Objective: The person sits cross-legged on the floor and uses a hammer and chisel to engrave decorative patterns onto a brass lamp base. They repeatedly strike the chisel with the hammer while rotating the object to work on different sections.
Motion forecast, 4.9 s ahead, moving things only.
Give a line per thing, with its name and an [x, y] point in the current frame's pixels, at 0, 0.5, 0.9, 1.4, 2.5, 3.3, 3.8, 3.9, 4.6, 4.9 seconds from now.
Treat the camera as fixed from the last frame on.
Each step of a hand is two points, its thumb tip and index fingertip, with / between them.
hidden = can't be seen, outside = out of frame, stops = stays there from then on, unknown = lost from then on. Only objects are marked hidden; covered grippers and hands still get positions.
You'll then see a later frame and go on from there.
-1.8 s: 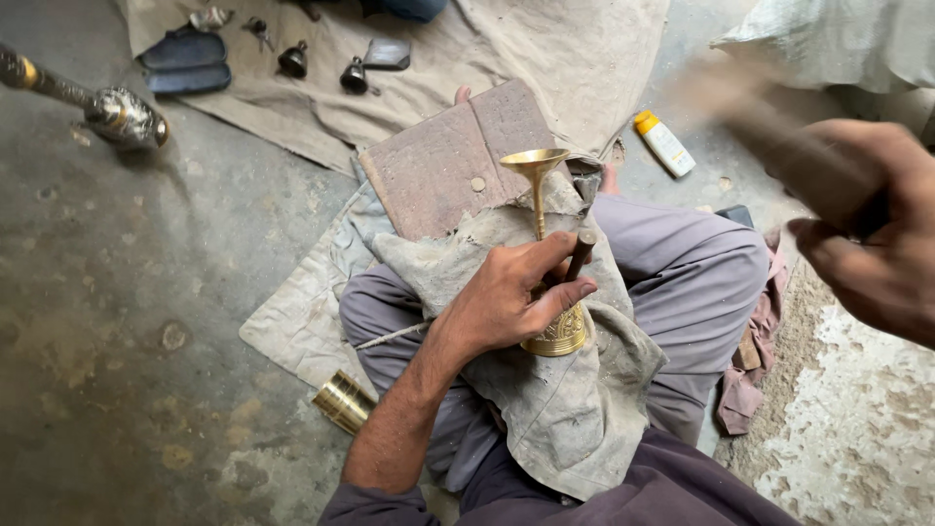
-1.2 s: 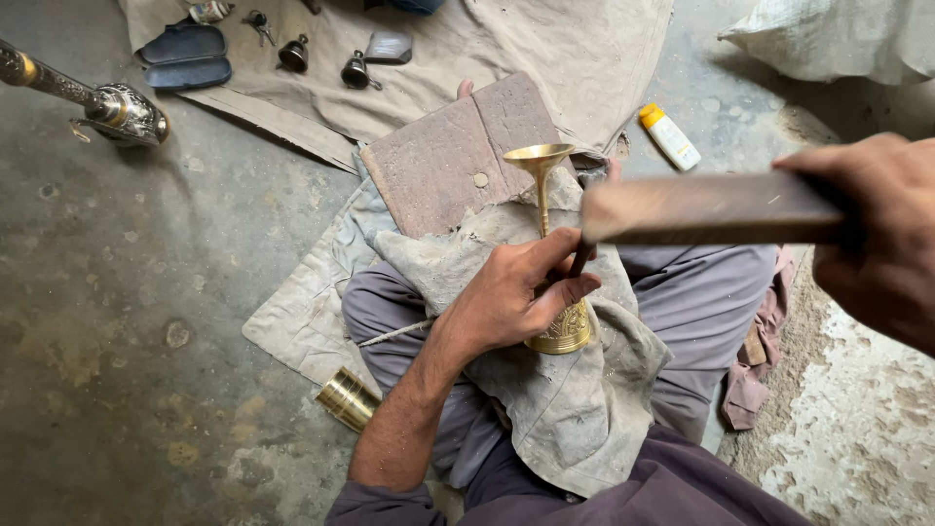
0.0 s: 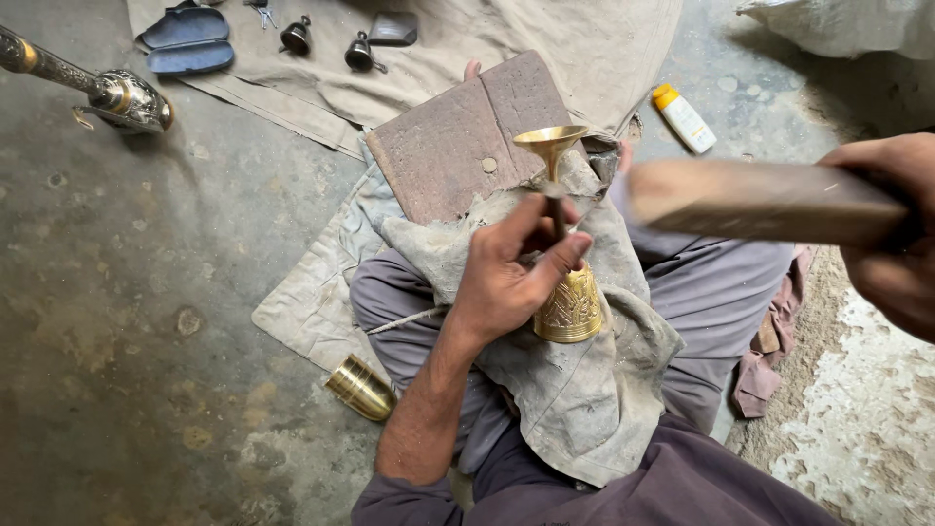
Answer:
wooden mallet stick: [774, 203] [822, 79] [769, 58] [720, 100] [708, 170] [703, 161] [742, 95] [693, 176] [824, 196] [751, 277]
metal chisel: [558, 219] [566, 228] [568, 233] [569, 234] [573, 245] [574, 241] [571, 240] [574, 241] [432, 332] [427, 403]
left hand: [588, 245]/[580, 225] [595, 253]/[568, 237] [595, 255]/[567, 240] [594, 258]/[576, 233] [592, 266]/[578, 233] [595, 264]/[580, 232] [594, 263]/[581, 235] [596, 263]/[585, 228] [473, 333]/[457, 320] [453, 399]/[439, 384]
right hand: [847, 222]/[819, 169] [786, 178]/[781, 73] [793, 142]/[746, 70] [810, 152]/[768, 84] [806, 168]/[763, 88] [819, 166]/[781, 92] [802, 171]/[780, 104] [795, 176]/[765, 115] [780, 278]/[807, 247] [713, 292]/[725, 284]

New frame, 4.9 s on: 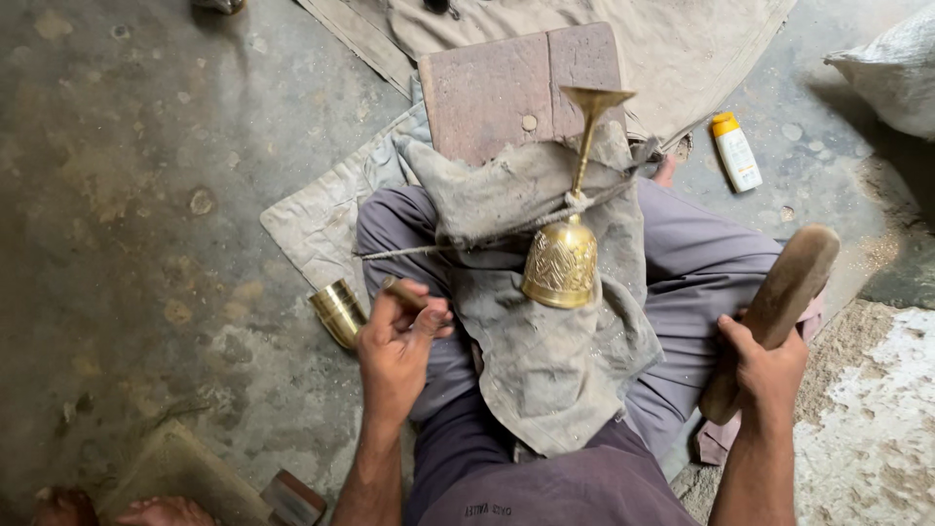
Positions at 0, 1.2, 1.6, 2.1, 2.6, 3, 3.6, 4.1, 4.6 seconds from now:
wooden mallet stick: [771, 319] [804, 194] [806, 163] [731, 222] [802, 191] [809, 218] [795, 210] [809, 179] [748, 210]
metal chisel: [413, 300] [632, 191] [632, 184] [633, 188] [635, 192] [637, 190] [633, 192] [619, 167] [635, 176]
engraved brass goblet-shaped lamp base: [571, 216] [582, 192] [587, 190] [591, 192] [591, 196] [590, 198] [585, 204] [584, 199] [590, 196]
left hand: [438, 303]/[430, 289] [623, 223]/[644, 173] [621, 209]/[637, 173] [618, 213]/[642, 177] [607, 210]/[644, 175] [622, 221]/[643, 178] [613, 226]/[643, 180] [616, 208]/[618, 162] [623, 215]/[638, 168]
right hand: [726, 321]/[742, 319] [793, 235]/[822, 195] [796, 217]/[795, 158] [774, 251]/[769, 223] [771, 274]/[766, 251] [771, 269]/[770, 237] [790, 255]/[801, 199] [784, 255]/[789, 214] [787, 250]/[771, 211]

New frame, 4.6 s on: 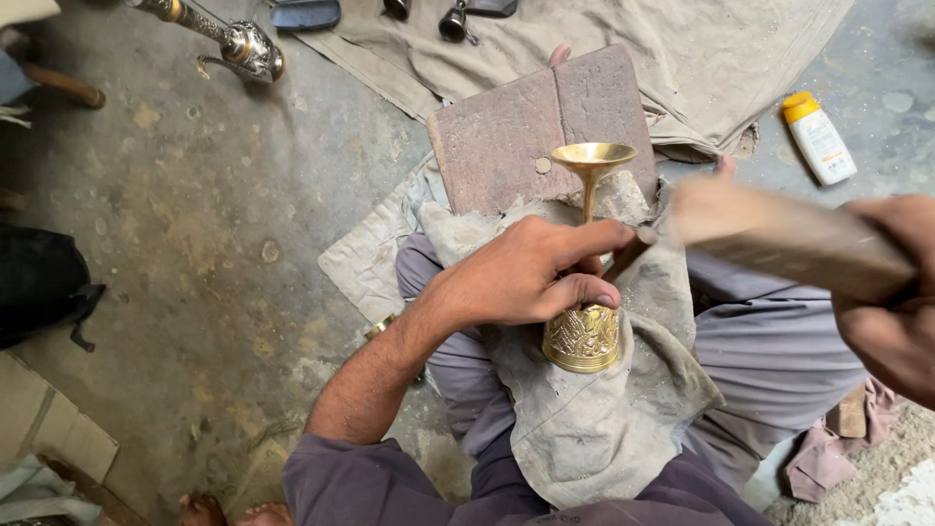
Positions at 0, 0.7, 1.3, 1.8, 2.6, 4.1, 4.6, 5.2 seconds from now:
wooden mallet stick: [796, 240] [796, 252] [895, 293] [795, 255] [879, 239] [817, 326] outside [877, 215]
metal chisel: [625, 257] [635, 266] [647, 282] [646, 280] [643, 278] [663, 322] [657, 318] [504, 273]
engraved brass goblet-shaped lamp base: [586, 270] [592, 271] [595, 268] [592, 271] [572, 264] [575, 272] [578, 270] [552, 272]
left hand: [616, 302]/[628, 247] [624, 306]/[628, 262] [638, 311]/[650, 270] [637, 310]/[647, 268] [632, 314]/[652, 262] [629, 317]/[672, 316] [609, 318]/[661, 309] [530, 276]/[516, 262]
right hand: [852, 288]/[824, 242] [878, 309]/[865, 252] [852, 296]/[835, 251] [859, 295]/[852, 255] [869, 302]/[891, 267] [813, 333]/[864, 303] [835, 353]/[893, 317] [871, 279]/[911, 214]

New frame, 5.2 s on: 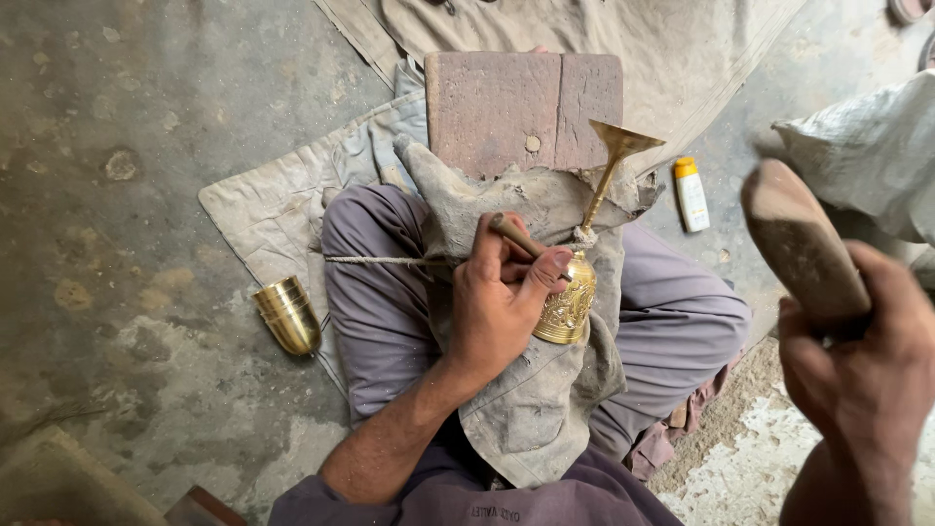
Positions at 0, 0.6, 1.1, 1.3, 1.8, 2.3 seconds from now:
wooden mallet stick: [806, 251] [638, 185] [624, 217] [641, 207] [636, 221] [645, 233]
metal chisel: [526, 244] [532, 265] hidden hidden hidden hidden
left hand: [562, 250]/[535, 236] [575, 264]/[559, 262] [572, 274]/[562, 246] [572, 278]/[556, 264] [575, 284]/[567, 282] [565, 291]/[542, 259]
right hand: [791, 297]/[831, 253] [765, 165]/[727, 98] [750, 184]/[703, 122] [762, 181]/[724, 125] [756, 192]/[727, 116] [775, 215]/[767, 125]

